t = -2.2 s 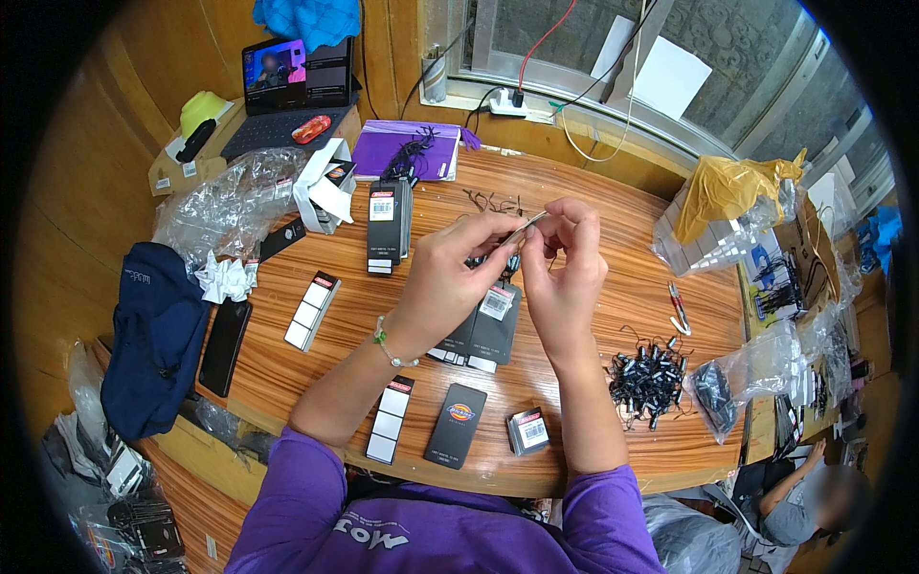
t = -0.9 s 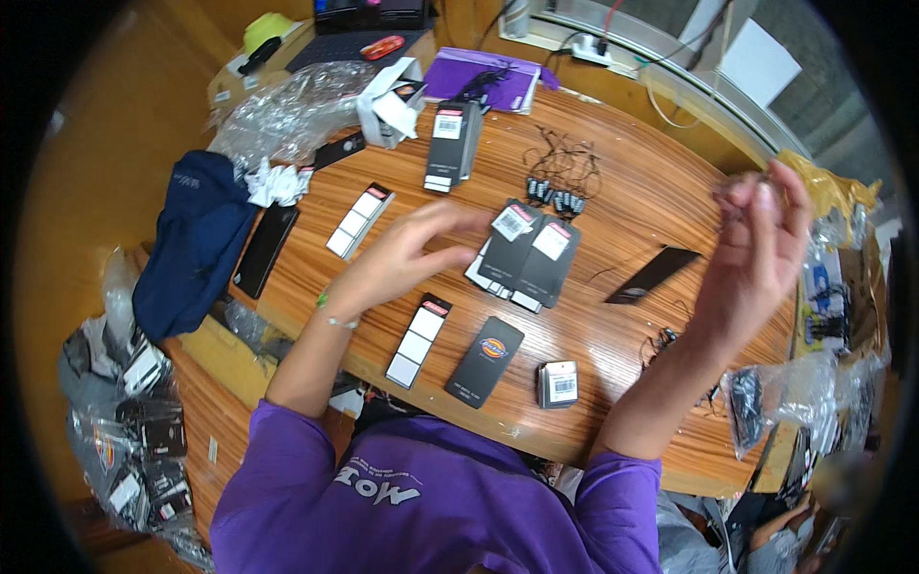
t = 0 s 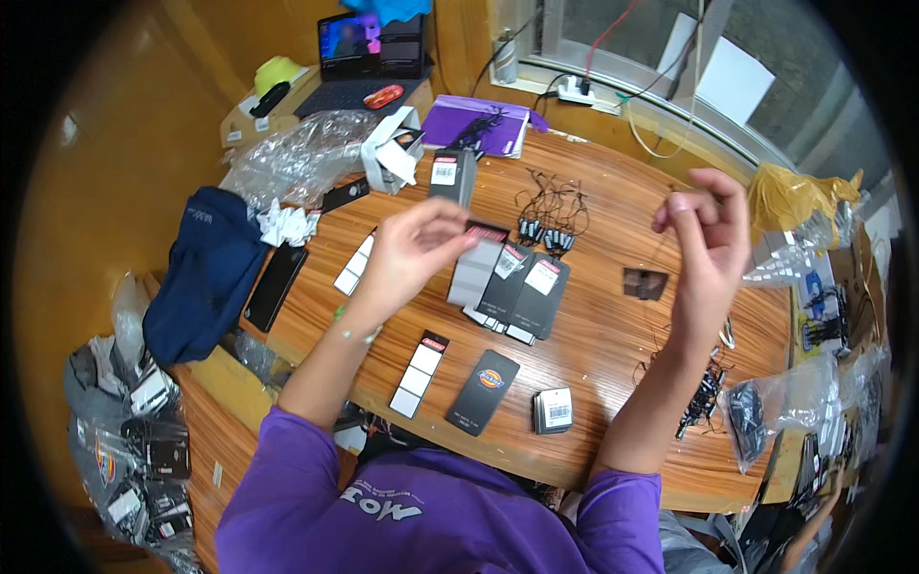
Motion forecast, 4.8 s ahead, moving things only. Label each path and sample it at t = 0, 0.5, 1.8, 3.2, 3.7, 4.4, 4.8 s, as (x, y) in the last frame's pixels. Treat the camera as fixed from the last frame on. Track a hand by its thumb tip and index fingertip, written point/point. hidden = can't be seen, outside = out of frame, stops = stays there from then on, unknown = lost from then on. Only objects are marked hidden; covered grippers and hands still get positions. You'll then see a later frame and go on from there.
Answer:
black hang tag with small barcode tag: (645, 284) (580, 253) (555, 255) (575, 246) (584, 247) (562, 192) (547, 196)
narrow white size strip tag: (477, 264) (565, 214) (579, 177) (593, 191) (600, 193) (584, 227) (565, 238)
black string with plastic seal: (662, 230) (592, 226) (580, 219) (626, 200) (626, 199) (627, 187) (605, 191)
left hand: (470, 243)/(466, 221) (565, 203)/(568, 183) (563, 201)/(579, 184) (561, 201)/(568, 198) (595, 257)/(591, 214) (567, 202)/(575, 181) (543, 183)/(543, 162)
right hand: (679, 198)/(691, 174) (598, 197)/(609, 169) (597, 195)/(600, 168) (712, 185)/(703, 178) (694, 195)/(687, 183) (700, 185)/(694, 180) (667, 175)/(664, 173)

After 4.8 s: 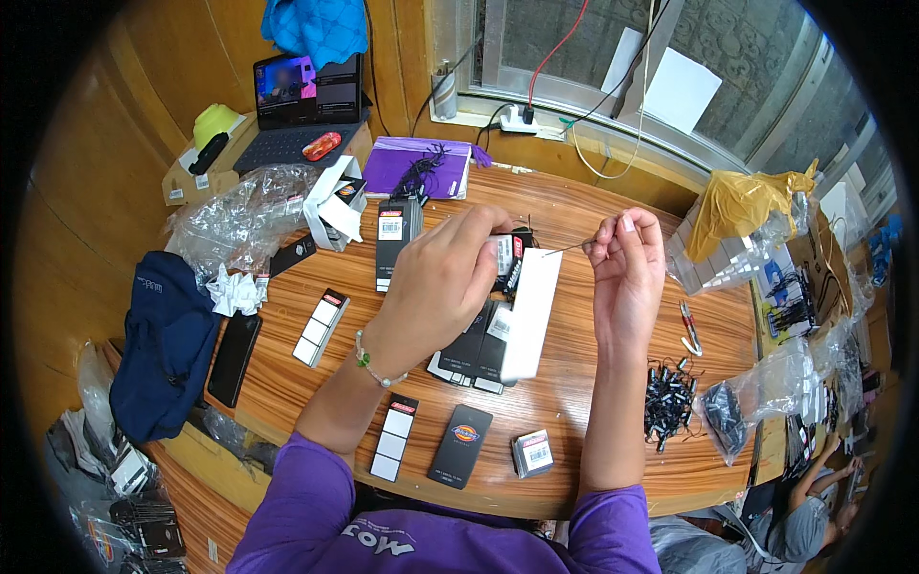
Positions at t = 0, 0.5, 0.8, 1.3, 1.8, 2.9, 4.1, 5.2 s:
black hang tag with small barcode tag: (505, 263) (531, 260) (569, 299) (541, 301) (535, 330) (515, 292) (503, 326) (505, 331)
narrow white size strip tag: (531, 313) (549, 266) (561, 298) hidden hidden hidden hidden hidden
black string with plastic seal: (566, 248) (552, 253) (577, 283) (591, 270) (598, 283) (545, 283) (521, 279) (522, 277)
left hand: (500, 249)/(499, 225) (531, 282)/(509, 249) (528, 282)/(509, 261) (561, 310)/(552, 284) (561, 333)/(544, 263) (521, 287)/(519, 260) (513, 291)/(511, 268) (520, 288)/(520, 263)
right hand: (629, 220)/(625, 218) (630, 217)/(623, 214) (628, 226)/(622, 221) (652, 239)/(642, 230) (684, 242)/(675, 229) (570, 267)/(577, 237) (536, 284)/(544, 252) (541, 267)/(531, 239)

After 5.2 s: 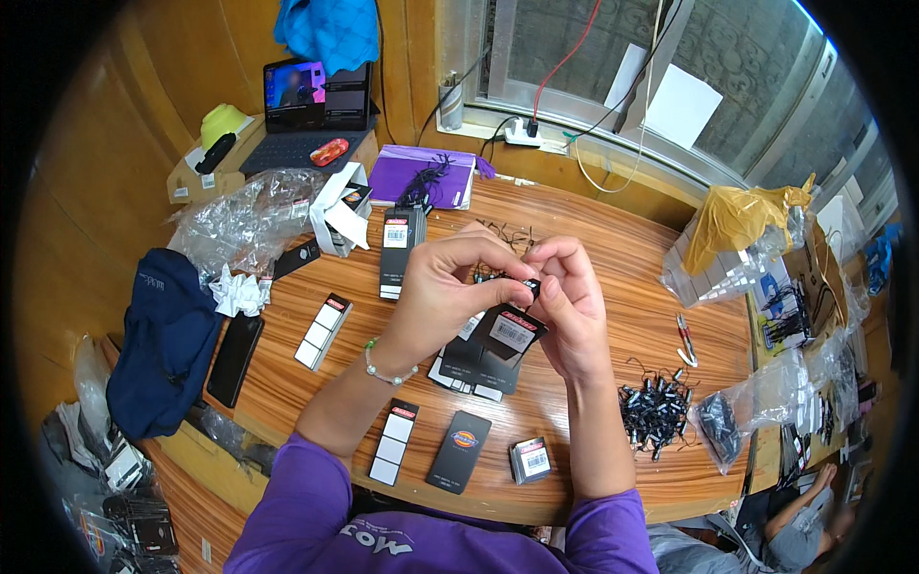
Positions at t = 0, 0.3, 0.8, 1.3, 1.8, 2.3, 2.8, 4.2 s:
black hang tag with small barcode tag: (510, 339) (512, 346) (512, 313) (495, 304) (501, 356) stops
narrow white size strip tag: hidden hidden hidden (474, 352) (493, 399) stops
black string with plastic seal: (528, 287) (529, 292) (518, 252) (561, 255) (551, 280) (517, 273) (518, 295) (518, 295)
black hang tag with logo: (458, 452) (458, 452) (458, 452) (458, 452) (458, 452) (458, 452) (459, 451) (502, 475)
small barcode tag: (533, 458) (533, 458) (533, 458) (533, 458) (533, 458) (533, 458) (533, 458) (509, 461)
left hand: (525, 297)/(526, 274) (529, 306)/(530, 282) (517, 243)/(511, 210) (508, 286)/(513, 237) (517, 332)/(516, 316) (487, 364)/(480, 318) (459, 459)/(468, 412) (498, 464)/(505, 436)
right hand: (546, 278)/(536, 251) (546, 285)/(537, 257) (546, 244)/(512, 270) (582, 225)/(557, 225) (595, 213)/(579, 226) (515, 224)/(510, 244) (532, 328)/(537, 323) (516, 458)/(529, 434)

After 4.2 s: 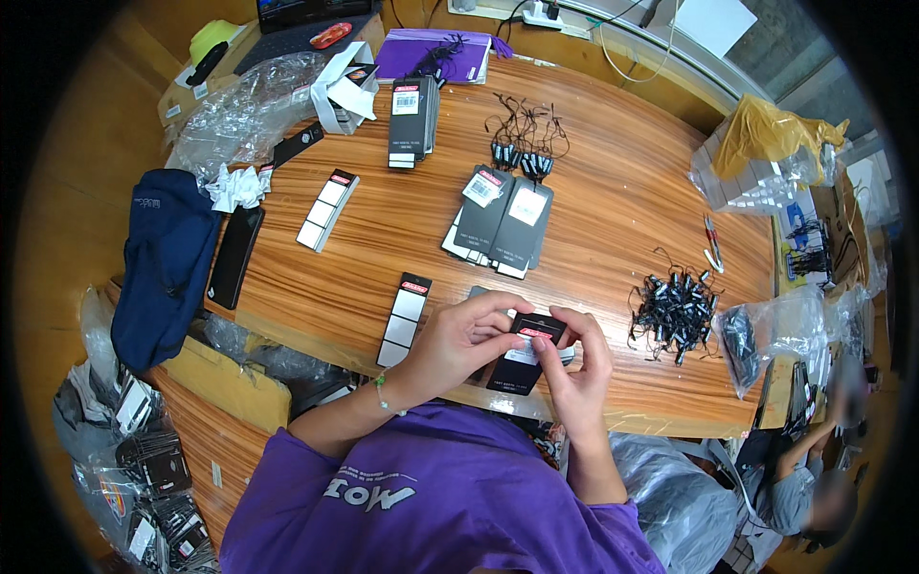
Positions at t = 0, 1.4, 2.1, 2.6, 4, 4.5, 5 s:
black hang tag with logo: (523, 356) (594, 236) (599, 245) (599, 243) (553, 210) (558, 215) (566, 201)
small barcode tag: (530, 343) (603, 232) (607, 241) (606, 240) (569, 201) (567, 205) (571, 189)
black string with plastic seal: hidden (685, 346) (709, 334) (719, 327) (636, 174) (619, 153) (625, 149)
left hand: (519, 344)/(526, 310) (587, 220)/(608, 199) (593, 233)/(611, 210) (592, 229)/(610, 207) (568, 186)/(577, 168) (558, 186)/(568, 166) (568, 172)/(574, 152)
right hand: (538, 339)/(553, 310) (685, 341)/(691, 338) (720, 330)/(718, 320) (720, 330)/(725, 324) (747, 181)/(731, 176) (681, 142)/(678, 127) (719, 123)/(711, 114)

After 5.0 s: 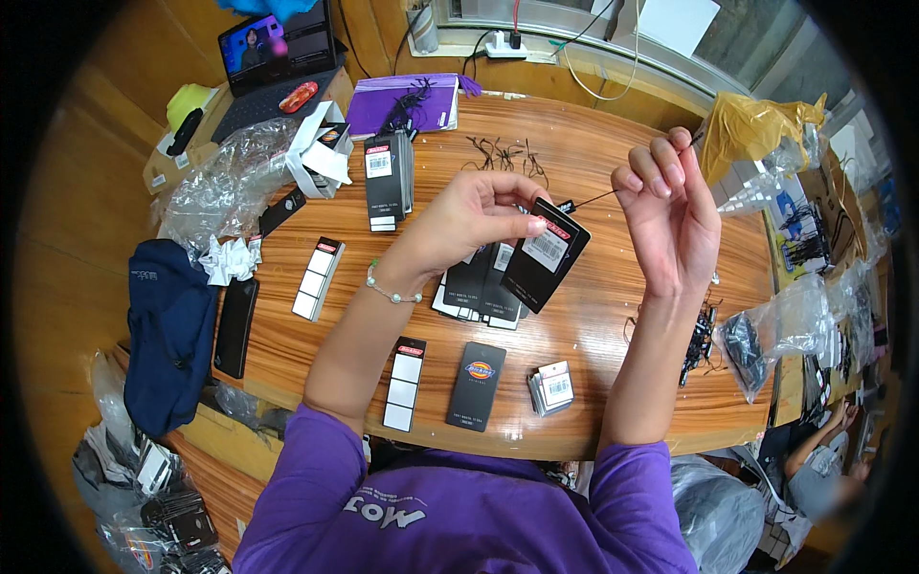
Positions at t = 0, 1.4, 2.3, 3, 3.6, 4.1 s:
black hang tag with logo: (544, 258) (524, 174) (470, 164) (591, 277) (624, 292) (538, 254)
small barcode tag: (549, 244) (521, 179) hidden hidden (619, 281) hidden
black string with plastic seal: (599, 197) (524, 207) (524, 225) (613, 238) (637, 246) (543, 240)
narrow white size strip tag: (404, 383) (404, 383) (404, 383) (404, 383) (403, 384) (513, 215)
left hand: (544, 226)/(549, 202) (514, 180)/(513, 164) (514, 201)/(529, 190) (434, 327)/(440, 282) (400, 364)/(402, 336) (505, 184)/(493, 163)
right hand: (695, 151)/(686, 142) (539, 180)/(541, 182) (549, 185)/(540, 189) (670, 176)/(661, 116) (687, 173)/(676, 148) (544, 184)/(550, 162)

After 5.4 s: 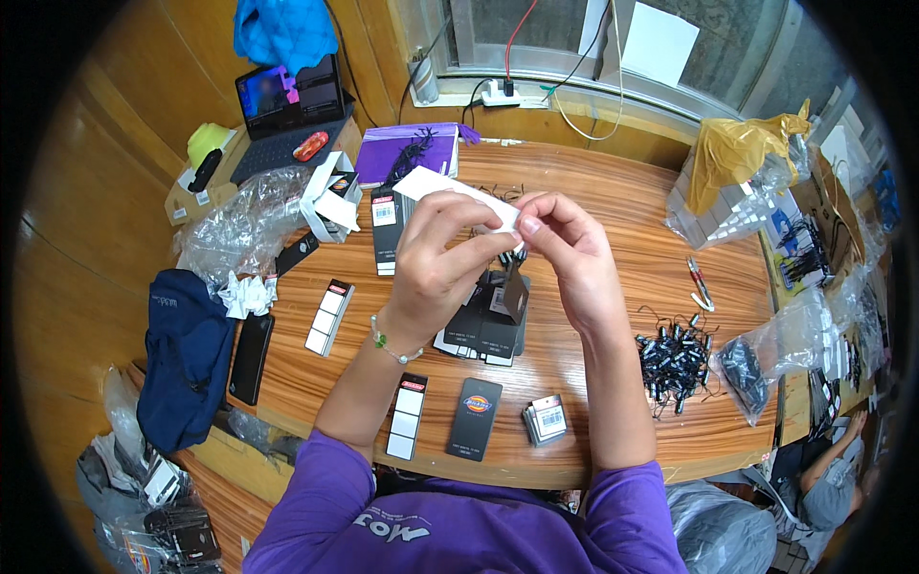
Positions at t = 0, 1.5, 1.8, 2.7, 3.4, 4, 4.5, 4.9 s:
black hang tag with logo: (514, 293) (509, 234) (506, 298) (503, 247) (506, 283) (496, 278) (495, 298) (495, 300)
black string with plastic seal: (518, 255) (521, 219) (508, 226) (501, 226) (495, 250) (489, 243) (494, 245) (490, 219)
narrow white size strip tag: (457, 198) (494, 293) (523, 283) (518, 281) (509, 288) (502, 278) (505, 312) (497, 303)
left hand: (501, 252)/(511, 239) (492, 233)/(497, 208) (488, 234)/(487, 207) (484, 236)/(486, 214) (491, 251)/(497, 234) (492, 250)/(497, 231) (497, 255)/(500, 234) (492, 227)/(488, 196)
right hand: (534, 212)/(523, 214) (547, 207)/(541, 192) (527, 231)/(531, 205) (526, 231)/(528, 209) (515, 263)/(519, 230) (509, 251)/(518, 223) (507, 251)/(511, 218) (504, 222)/(490, 232)

